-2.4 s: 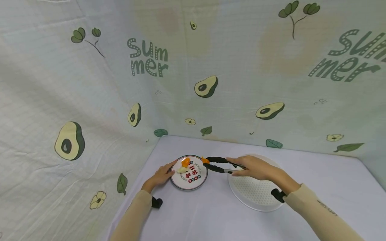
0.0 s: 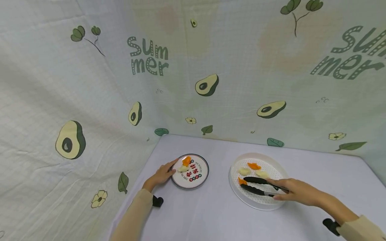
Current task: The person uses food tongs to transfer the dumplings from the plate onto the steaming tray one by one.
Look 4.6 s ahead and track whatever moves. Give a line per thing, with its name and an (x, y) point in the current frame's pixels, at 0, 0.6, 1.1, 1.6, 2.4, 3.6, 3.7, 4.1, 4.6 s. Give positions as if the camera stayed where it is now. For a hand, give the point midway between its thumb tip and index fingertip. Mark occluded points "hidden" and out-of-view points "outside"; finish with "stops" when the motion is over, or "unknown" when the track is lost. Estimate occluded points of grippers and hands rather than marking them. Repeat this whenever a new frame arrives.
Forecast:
black and steel food tongs: (270, 189) (267, 181) (253, 176) (231, 170) (209, 173) (201, 171) stops
right hand: (274, 191) (270, 183) (256, 177) (233, 172) (209, 174) (202, 174) stops

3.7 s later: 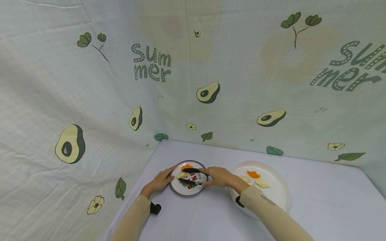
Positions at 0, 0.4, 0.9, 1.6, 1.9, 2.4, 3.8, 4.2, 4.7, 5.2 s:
black and steel food tongs: (201, 177) (200, 178) (200, 177) (202, 177) (204, 175) (218, 172) (276, 190) (279, 193) stops
white dumpling: (183, 175) (183, 175) (183, 174) (184, 173) (186, 170) (197, 166) (251, 179) (255, 183) (254, 184) (252, 186)
right hand: (201, 180) (200, 180) (200, 181) (202, 180) (204, 178) (218, 175) (280, 195) (283, 200) unknown

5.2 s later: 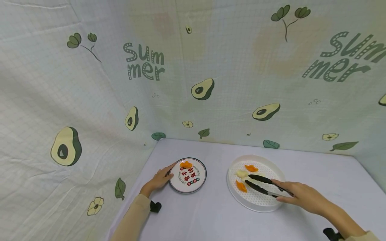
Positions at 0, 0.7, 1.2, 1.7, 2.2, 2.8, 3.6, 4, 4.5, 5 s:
black and steel food tongs: (274, 188) (273, 187) (265, 179) (243, 168) (224, 166) (208, 167) (201, 168) (201, 168) (203, 167) (210, 167)
right hand: (277, 193) (277, 191) (267, 182) (246, 171) (226, 168) (209, 169) (202, 170) (202, 170) (203, 169) (211, 169)

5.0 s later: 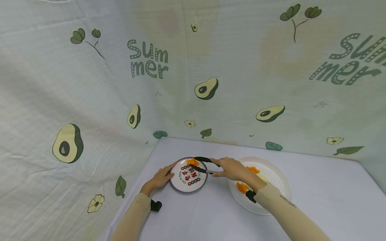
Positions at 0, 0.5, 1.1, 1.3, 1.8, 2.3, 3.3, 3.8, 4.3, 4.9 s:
black and steel food tongs: (212, 167) (225, 169) (249, 174) (258, 176) (278, 186) (290, 196) (293, 199) (291, 199) (292, 198) (299, 189)
orange dumpling: (192, 162) (203, 163) (223, 165) (232, 165) (250, 172) (260, 182) (264, 188) stops
right hand: (213, 170) (227, 172) (252, 177) (262, 180) (283, 190) (295, 200) (298, 204) (296, 204) (297, 202) (306, 192)

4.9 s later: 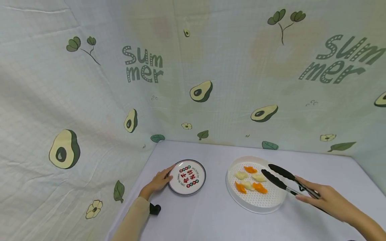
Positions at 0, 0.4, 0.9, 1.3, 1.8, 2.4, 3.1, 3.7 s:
black and steel food tongs: (294, 186) (307, 183) (315, 188) (320, 192) (319, 195) (321, 196) stops
right hand: (301, 188) (316, 183) unknown

